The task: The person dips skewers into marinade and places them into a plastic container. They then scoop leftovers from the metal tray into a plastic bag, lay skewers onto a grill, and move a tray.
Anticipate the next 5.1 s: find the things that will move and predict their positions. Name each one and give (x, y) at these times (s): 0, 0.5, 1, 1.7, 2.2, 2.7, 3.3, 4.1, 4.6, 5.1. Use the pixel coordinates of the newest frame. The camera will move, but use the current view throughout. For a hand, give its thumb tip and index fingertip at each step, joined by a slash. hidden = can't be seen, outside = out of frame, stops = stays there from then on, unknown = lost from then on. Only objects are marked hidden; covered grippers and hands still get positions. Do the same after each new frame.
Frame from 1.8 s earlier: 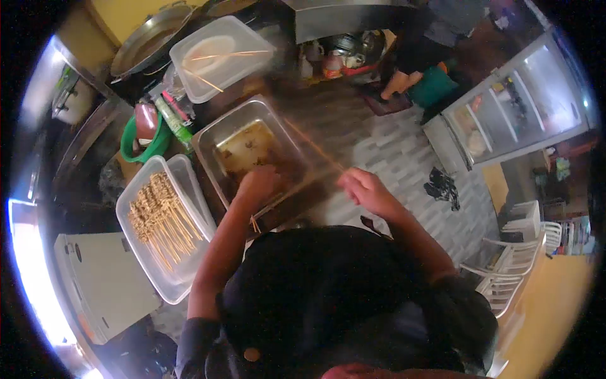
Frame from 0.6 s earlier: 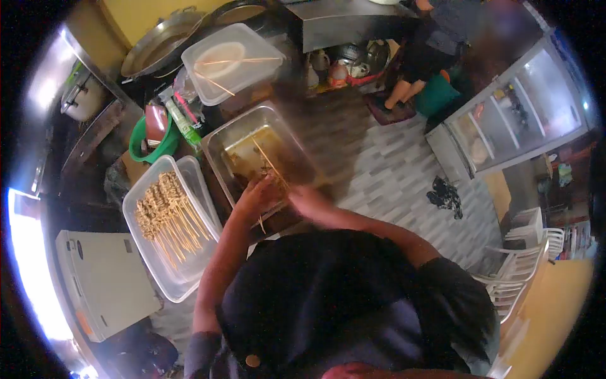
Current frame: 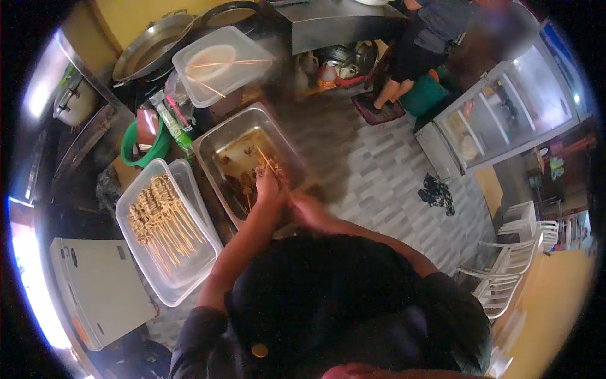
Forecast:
bamboo skewer: (272, 169) (323, 146) (228, 64) hidden hidden hidden hidden hidden hidden hidden
bamboo skewer: (248, 197) (242, 204) (238, 209) (239, 209) (275, 189) (292, 175) (290, 189) (208, 65) stops
bamboo skewer: hidden hidden hidden hidden hidden hidden hidden (249, 194) (266, 168) (293, 198)
left hand: (269, 162)/(273, 164) (268, 167)/(267, 161) (246, 198)/(236, 183) (232, 184)/(230, 177) (274, 162)/(278, 161) (277, 149)/(289, 156) (274, 168)/(273, 167) (254, 183)/(244, 174) (270, 158)/(269, 158) (252, 153)/(259, 156)
right hand: (293, 198)/(291, 207) (357, 184)/(352, 191) (231, 69)/(238, 63) (251, 193)/(255, 201) (287, 204)/(287, 199) (308, 193)/(310, 195) (319, 204)/(322, 204) (242, 139)/(248, 133) (283, 192)/(284, 197) (306, 205)/(308, 209)

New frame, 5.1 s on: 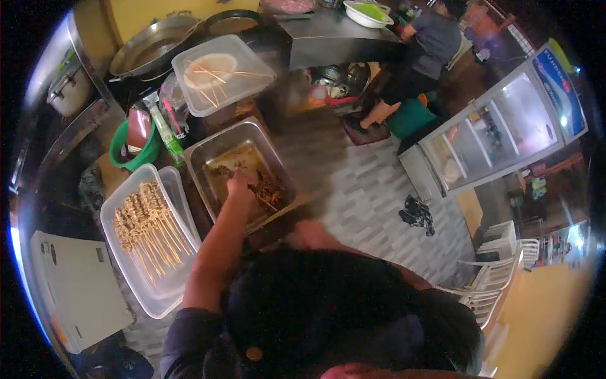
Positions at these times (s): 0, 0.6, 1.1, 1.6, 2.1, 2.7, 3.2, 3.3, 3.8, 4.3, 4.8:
bamboo skewer: (284, 216) (274, 197) (311, 164) (220, 78) hidden hidden hidden hidden hidden hidden hidden
left hand: (244, 168)/(251, 171) (263, 173)/(265, 177) (246, 166)/(252, 165) (227, 241)/(218, 216) unknown
right hand: (297, 223)/(298, 228) (274, 207)/(274, 215) (334, 195)/(332, 203) (237, 85)/(236, 73) (98, 311)/(73, 299) unknown

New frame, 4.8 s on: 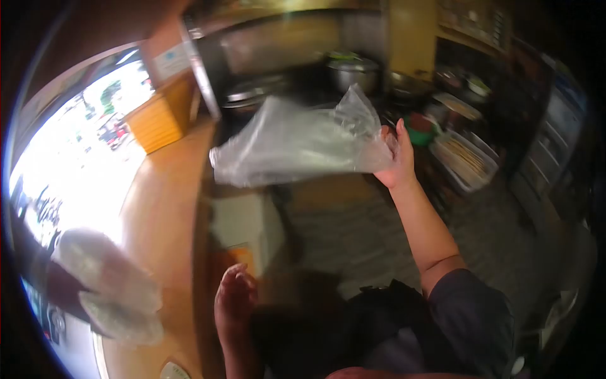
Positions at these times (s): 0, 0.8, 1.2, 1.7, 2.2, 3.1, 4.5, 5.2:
clear plastic bag: (303, 140) (514, 220) (539, 211) (550, 204) (533, 173) (520, 154) (524, 148) (522, 148)
handful of brown meat scraps: hidden hidden hidden hidden hidden hidden (494, 173) (503, 162)
left hand: (219, 281)/(240, 267) (503, 200)/(502, 200) (540, 196)/(538, 195) (542, 193)/(541, 192) (525, 165)/(524, 165) (513, 158)/(510, 154) (496, 178)/(494, 167) (505, 164)/(503, 160)
right hand: (402, 123)/(389, 134) (555, 215)/(556, 216) (541, 212)/(541, 213) (557, 200)/(554, 198) (537, 177)/(537, 170) (524, 147)/(519, 145) (527, 142)/(524, 143) (519, 141)/(516, 142)

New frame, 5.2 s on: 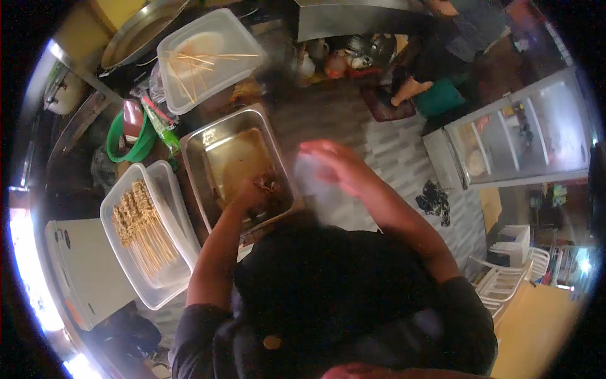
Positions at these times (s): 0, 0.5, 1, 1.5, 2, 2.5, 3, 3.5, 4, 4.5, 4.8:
clear plastic bag: (320, 180) (279, 178) (258, 183) (248, 157) (248, 148) (262, 151) (328, 167) (357, 176) (370, 183) (368, 183) (376, 189)
handful of brown meat scraps: (265, 185) (221, 190) (232, 184) (241, 165) (240, 160) (272, 162) (325, 166) (355, 172) (368, 175) (369, 178) (374, 179)
handful of brown meat scraps: hidden hidden hidden hidden hidden (238, 229) (250, 201) (260, 198) (282, 198) stops
left hand: (270, 191)/(272, 175) (232, 196)/(230, 179) (243, 184)/(248, 174) (244, 136)/(252, 136) (245, 144)/(245, 144) (202, 161)/(219, 152) (244, 188)/(233, 179) (263, 204)/(263, 182) (298, 200)/(290, 171) (311, 203)/(292, 175) (299, 208)/(285, 179)
right hand: (316, 153)/(306, 149) (247, 141)/(237, 135) (217, 160)/(210, 158) (253, 171)/(250, 164) (267, 121)/(264, 130) (298, 98)/(287, 108) (385, 125)/(371, 131) (417, 151)/(408, 153) (428, 161)/(417, 163) (425, 163)/(413, 166) (429, 163)/(418, 166)

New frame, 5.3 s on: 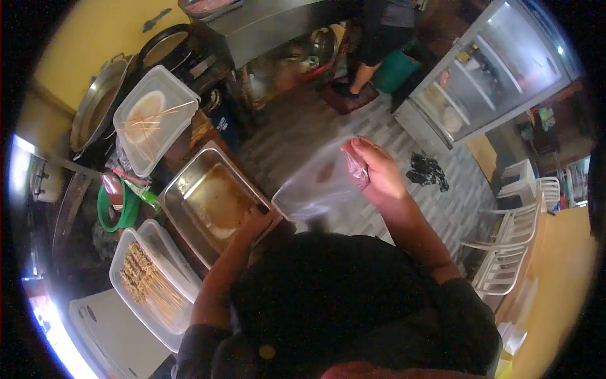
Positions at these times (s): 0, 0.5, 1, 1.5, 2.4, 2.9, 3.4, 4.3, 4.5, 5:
clear plastic bag: (319, 182) (306, 186) (289, 187) (264, 183) (236, 201) (247, 183) (275, 174) (310, 173) (317, 174) (301, 175)
handful of brown meat scraps: (325, 173) (307, 176) (292, 180) (267, 177) (254, 185) (248, 189) (275, 176) (316, 172) (312, 172) (303, 173)
handful of brown meat scraps: (262, 212) (260, 217) (256, 219) (216, 214) (246, 187) (251, 192) (280, 178) hidden hidden hidden
left hand: (277, 212)/(255, 202) (273, 213)/(261, 205) (270, 220)/(265, 205) (226, 213)/(222, 199) (250, 183)/(255, 179) (208, 176)/(210, 169) (252, 227)/(249, 223) (271, 209)/(268, 199) (274, 200)/(270, 190) (265, 209)/(262, 197)
right hand: (359, 140)/(348, 145) (345, 137)/(335, 146) (326, 137)/(317, 145) (299, 129)/(289, 142) (234, 169)/(228, 173) (264, 140)/(252, 141) (311, 132)/(294, 132) (330, 145)/(316, 140) (328, 141)/(316, 141) (334, 152)/(319, 139)

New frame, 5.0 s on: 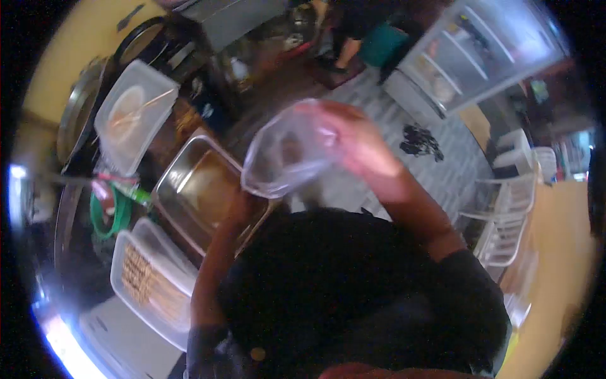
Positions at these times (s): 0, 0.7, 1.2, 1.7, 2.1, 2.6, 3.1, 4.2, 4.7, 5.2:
clear plastic bag: (287, 152) (284, 154) (283, 159) (285, 162) (291, 166) (290, 168) (282, 169) (244, 171) (260, 177) (269, 176)
handful of brown meat scraps: (290, 150) (282, 154) (277, 157) (278, 164) (281, 166) (282, 170) (276, 172) (243, 177) (264, 176) hidden
handful of brown meat scraps: hidden (284, 158) (279, 159) (280, 166) (283, 168) (284, 172) (278, 174) (244, 178) (265, 178) hidden
left hand: (257, 193)/(252, 180) (259, 209)/(261, 197) (251, 215)/(254, 203) (231, 223)/(227, 213) (240, 233)/(239, 223) (246, 238)/(245, 233) (244, 233)/(241, 228) (212, 191)/(217, 187) (240, 222)/(238, 219) (252, 202)/(251, 200)
right hand: (322, 123)/(304, 111) (322, 111)/(304, 110) (319, 114)/(302, 114) (323, 114)/(306, 115) (326, 119)/(311, 120) (330, 121)/(313, 123) (316, 120)/(300, 121) (268, 133)/(256, 137) (293, 136)/(276, 135) (297, 137)/(281, 134)

